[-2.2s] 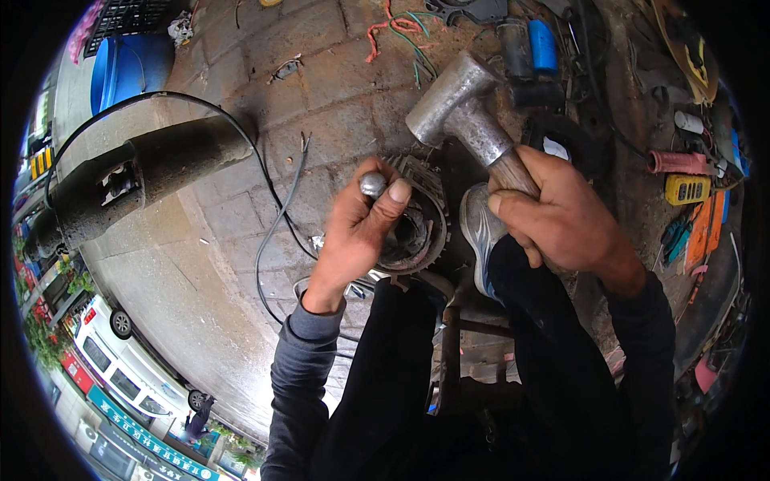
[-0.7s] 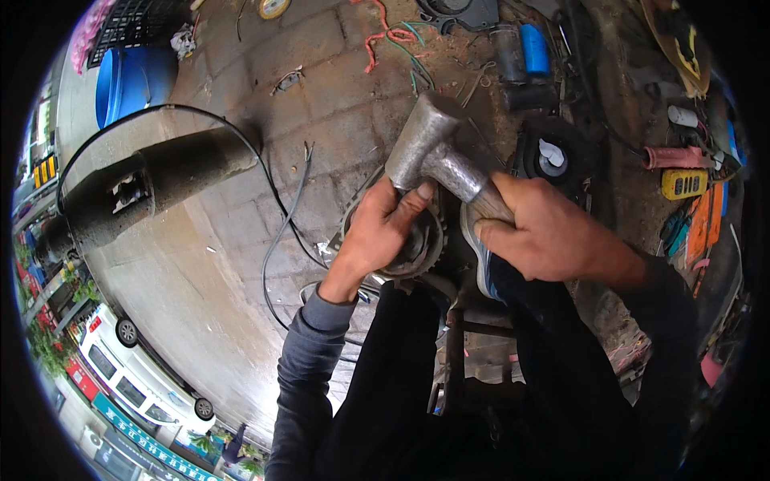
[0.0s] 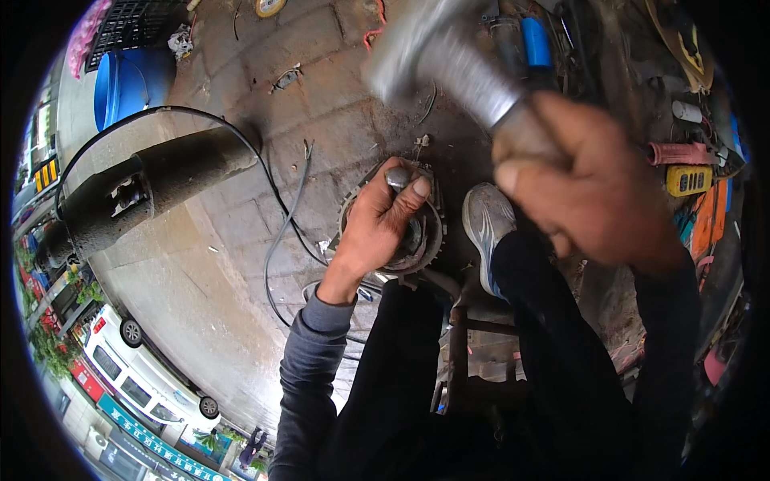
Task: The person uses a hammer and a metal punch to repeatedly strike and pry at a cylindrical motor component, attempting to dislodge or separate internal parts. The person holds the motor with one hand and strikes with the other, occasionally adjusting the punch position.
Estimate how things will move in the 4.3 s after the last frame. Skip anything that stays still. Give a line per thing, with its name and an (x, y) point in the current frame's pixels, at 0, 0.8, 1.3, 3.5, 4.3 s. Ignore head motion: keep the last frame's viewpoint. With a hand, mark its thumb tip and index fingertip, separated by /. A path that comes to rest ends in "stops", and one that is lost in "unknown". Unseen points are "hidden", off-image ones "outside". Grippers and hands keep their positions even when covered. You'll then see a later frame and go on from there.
steel hammer with wooden handle: (481, 87) (446, 155) (450, 159) (466, 107) (491, 112)
metal punch: (398, 180) (403, 190) (402, 193) (400, 176) (362, 216)
left hand: (426, 184)/(415, 192) (430, 185)/(425, 173) (430, 187)/(422, 187) (425, 184)/(420, 174) (388, 216)/(381, 221)
right hand: (510, 169)/(508, 162) (482, 211)/(485, 208) (499, 211)/(513, 216) (491, 192)/(504, 190) (508, 180)/(521, 190)

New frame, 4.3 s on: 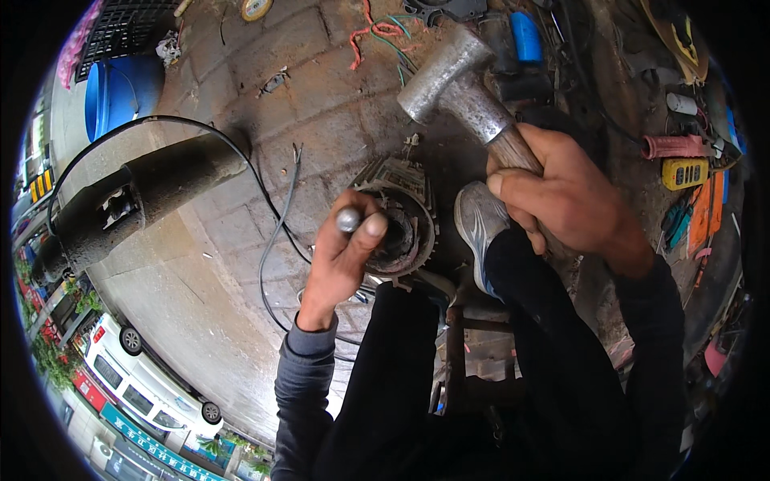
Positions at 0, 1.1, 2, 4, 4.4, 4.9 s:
steel hammer with wooden handle: (479, 111) (485, 106) (440, 125) (444, 151) (444, 173) (441, 178)
metal punch: (350, 221) (334, 193) (377, 177) (391, 189) (393, 203) (394, 197)
left hand: (376, 220)/(370, 225) (362, 189)/(362, 197) (405, 179)/(401, 188) (422, 191)/(414, 192) (426, 195)/(417, 190) (428, 191)/(419, 189)
right hand: (497, 181)/(511, 191) (500, 174)/(511, 181) (484, 188)/(487, 175) (490, 217)/(493, 205) (483, 225)/(491, 216) (483, 229)/(484, 220)

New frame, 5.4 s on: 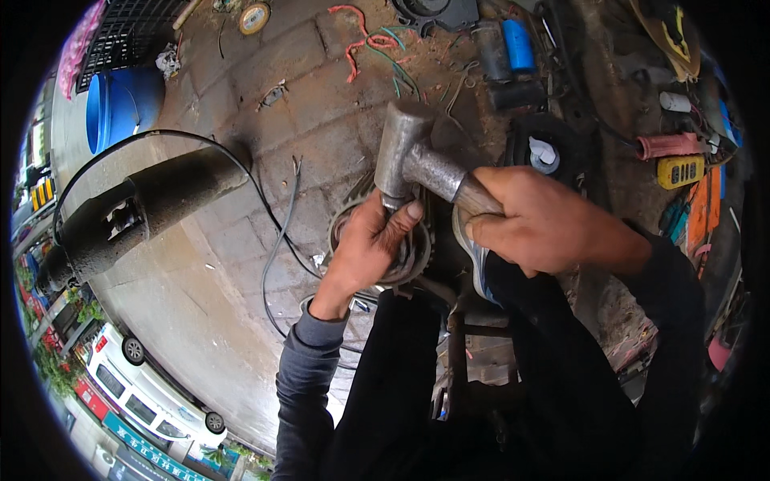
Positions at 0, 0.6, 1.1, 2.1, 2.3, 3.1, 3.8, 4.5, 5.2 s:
steel hammer with wooden handle: (439, 172) (453, 122) (448, 154) (466, 157) (465, 159) (462, 154) (435, 171) (561, 25) (439, 194)
metal punch: (392, 202) (396, 191) (397, 202) (325, 207) (329, 210) (350, 189) (376, 199) (392, 197) (381, 205)
left hand: (417, 200)/(411, 195) (421, 201)/(413, 196) (421, 215)/(410, 214) (354, 199)/(355, 210) (357, 201)/(356, 211) (379, 191)/(376, 200) (406, 202)/(401, 188) (415, 206)/(403, 202) (413, 201)/(406, 191)
right hand: (482, 228)/(497, 230) (495, 197)/(499, 195) (486, 222)/(501, 227) (484, 220)/(498, 224) (483, 222)/(499, 226) (482, 221)/(488, 221) (484, 223)/(488, 210) (543, 157)/(531, 131) (475, 235)/(491, 226)

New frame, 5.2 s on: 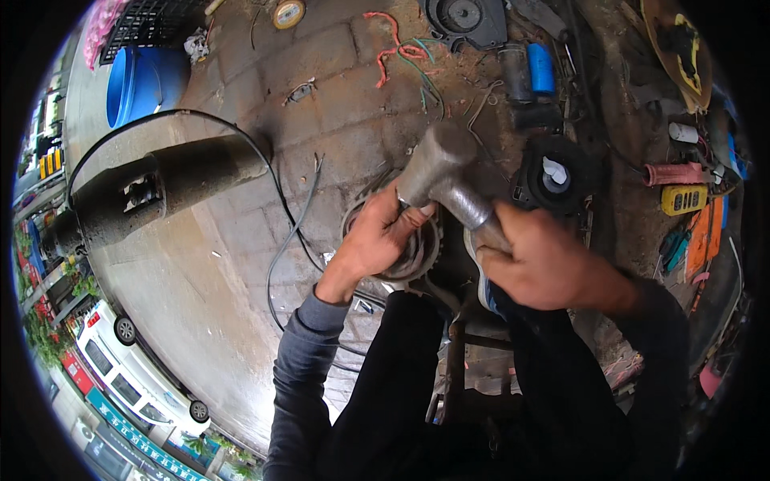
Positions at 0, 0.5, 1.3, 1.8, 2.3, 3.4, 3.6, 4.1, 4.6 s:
steel hammer with wooden handle: (463, 201) (463, 200) (475, 190) (514, 154) (515, 154) (517, 160) (519, 160) (476, 186) (466, 186)
metal punch: (404, 207) (407, 209) (402, 220) (375, 166) (367, 185) (377, 200) (398, 197) stops
left hand: (435, 206)/(428, 197) (437, 208)/(432, 193) (429, 225)/(421, 211) (396, 161)/(394, 174) (394, 184)/(384, 196) (408, 207)/(392, 214) (428, 205)/(410, 212) (435, 209)/(423, 208) (428, 208)/(425, 194)
right hand: (493, 241)/(507, 234) (487, 238)/(503, 224) (494, 247)/(510, 241) (515, 212)/(516, 212) (518, 213)/(517, 215) (519, 218)/(527, 228) (525, 216)/(528, 224) (503, 247)/(520, 236) (492, 242)/(508, 236)

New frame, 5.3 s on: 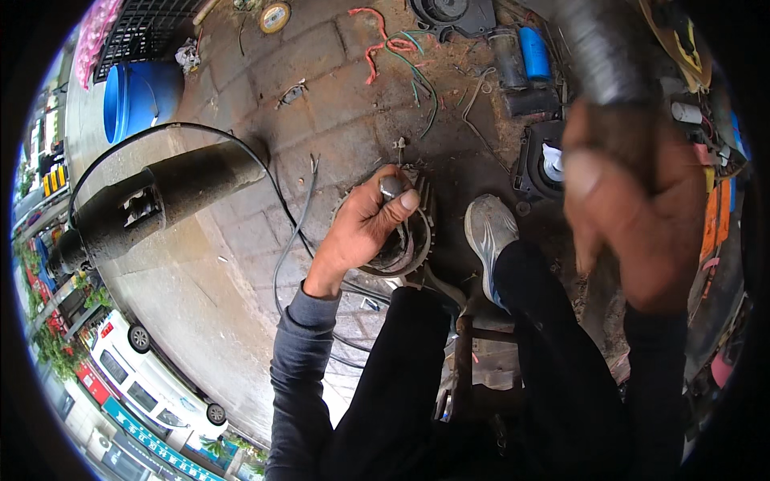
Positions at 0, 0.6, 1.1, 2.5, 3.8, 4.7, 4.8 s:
steel hammer with wooden handle: (608, 60) (488, 119) (432, 169) (455, 183) (442, 183) (471, 175) (473, 172)
metal punch: (391, 188) (385, 188) (387, 188) (319, 202) (334, 286) (241, 260) (249, 237)
finned cylindrical motor housing: (393, 230) (393, 230) (393, 230) (393, 230) (378, 227) (392, 217) (392, 217)
left hand: (418, 197)/(407, 202) (411, 201)/(406, 200) (410, 200)/(403, 199) (344, 198)/(340, 212) (343, 274)/(342, 271) (248, 246)/(268, 244) (259, 225)/(279, 226)
right hand: (544, 175)/(545, 162) (483, 205)/(489, 193) (462, 212)/(474, 203) (474, 238)/(479, 236) (424, 225)/(440, 221) (461, 190)/(463, 196) (467, 186)/(467, 196)

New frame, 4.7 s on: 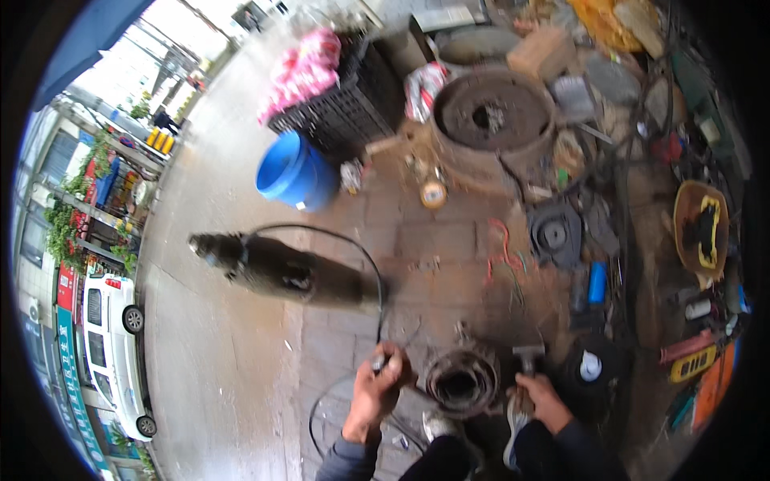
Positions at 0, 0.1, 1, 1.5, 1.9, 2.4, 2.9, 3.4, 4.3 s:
steel hammer with wooden handle: (528, 366) (530, 364) (529, 365) (528, 364) (529, 364) (530, 363) (577, 278) (576, 276) (566, 297)
metal punch: (380, 363) (400, 353) (436, 377) (440, 356) (441, 350) (460, 342) (477, 343) (476, 346) (479, 349)
left hand: (395, 358)/(401, 363) (416, 350)/(418, 356) (459, 378)/(449, 379) (458, 356)/(453, 361) (457, 350)/(454, 356) (479, 342)/(470, 352) (494, 347)/(484, 354) (495, 353)/(485, 358) (497, 355)/(487, 359)
right hand: (518, 374)/(517, 379) (523, 372)/(520, 380) (521, 372)/(518, 381) (520, 372)/(517, 380) (520, 372)/(517, 380) (523, 371)/(521, 380) (555, 327)/(559, 330) (546, 335)/(551, 329) (556, 348)/(557, 344)

